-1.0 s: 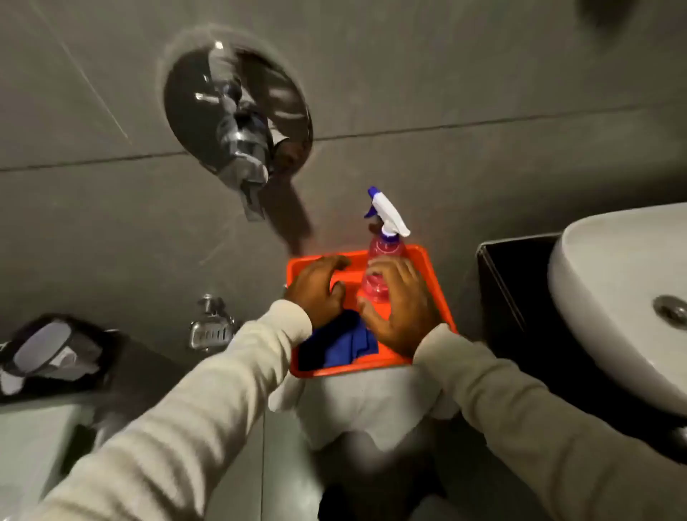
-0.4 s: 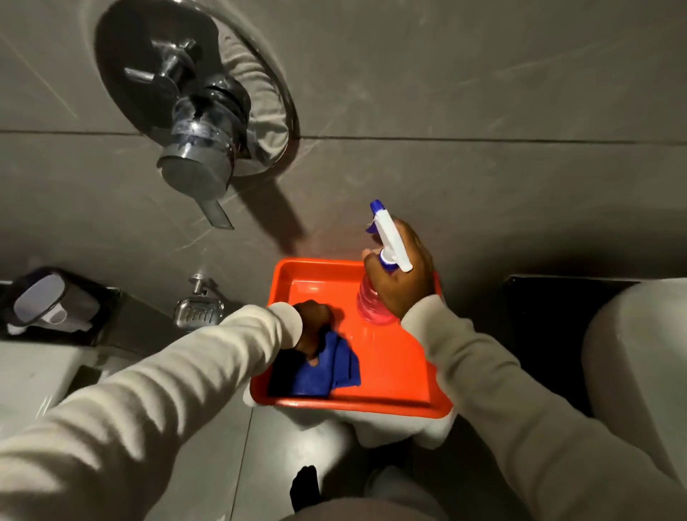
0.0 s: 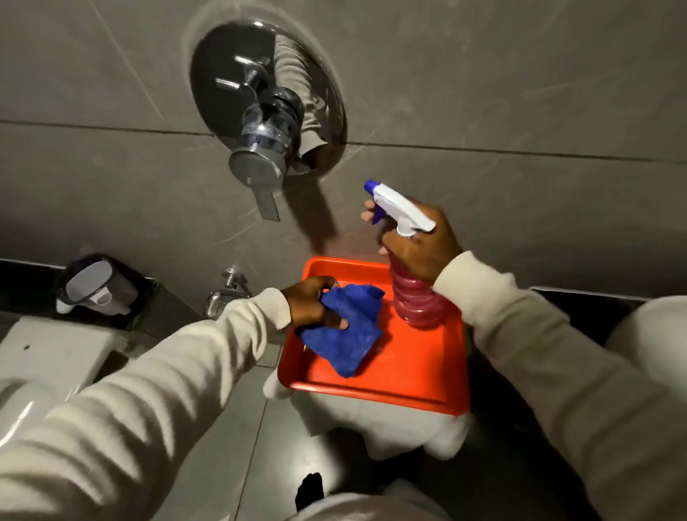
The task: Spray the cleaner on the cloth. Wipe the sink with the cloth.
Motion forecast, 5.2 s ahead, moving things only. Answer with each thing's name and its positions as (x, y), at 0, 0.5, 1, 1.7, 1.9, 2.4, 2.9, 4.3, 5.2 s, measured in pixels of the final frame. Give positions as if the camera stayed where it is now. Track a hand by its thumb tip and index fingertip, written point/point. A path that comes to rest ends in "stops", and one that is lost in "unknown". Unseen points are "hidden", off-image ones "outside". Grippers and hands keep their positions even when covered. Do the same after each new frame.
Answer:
pink spray bottle: (413, 269) (482, 358) (489, 367) (479, 349) (464, 306) (407, 273) (404, 283) stops
blue cloth: (346, 327) (343, 322) (343, 318) (347, 300) (337, 297) (327, 312) (454, 405) outside outside
left hand: (341, 326)/(339, 306) (335, 302)/(345, 298) (336, 287)/(344, 287) (334, 275)/(340, 277) (324, 277)/(330, 280) (312, 290)/(321, 289) (459, 336)/(470, 358) outside outside
right hand: (387, 239)/(366, 203) (384, 335)/(373, 296) (381, 338)/(369, 307) (395, 312)/(389, 284) (415, 251)/(419, 249) (396, 224)/(401, 228) (525, 390)/(468, 360) outside outside

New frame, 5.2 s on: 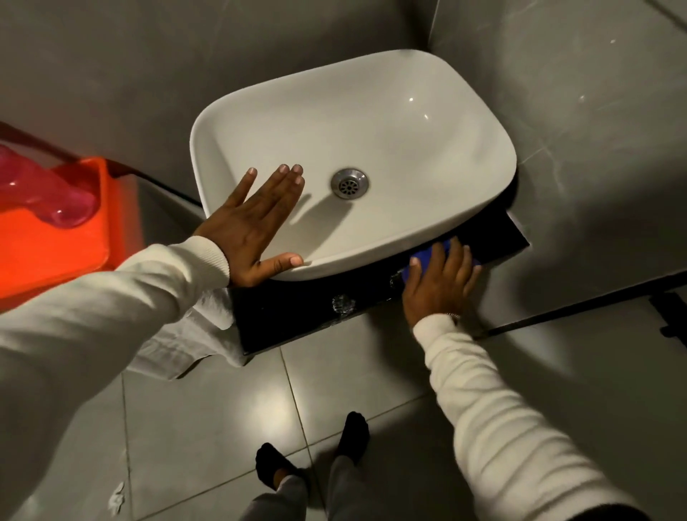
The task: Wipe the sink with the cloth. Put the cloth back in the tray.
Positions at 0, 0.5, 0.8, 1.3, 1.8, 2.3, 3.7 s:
blue cloth: (432, 261) (386, 278) (403, 271) (327, 293) (270, 309) (246, 306) outside
left hand: (300, 252)/(298, 182) (300, 254)/(301, 182) (297, 254)/(297, 179) (244, 223)/(266, 157) (248, 212)/(271, 148) (240, 204)/(246, 145) outside
right hand: (418, 260)/(438, 248) (368, 286)/(384, 270) (387, 272)/(405, 263) (315, 300)/(339, 288) (249, 303)/(270, 290) (214, 326)/(226, 296) outside/(1, 241)

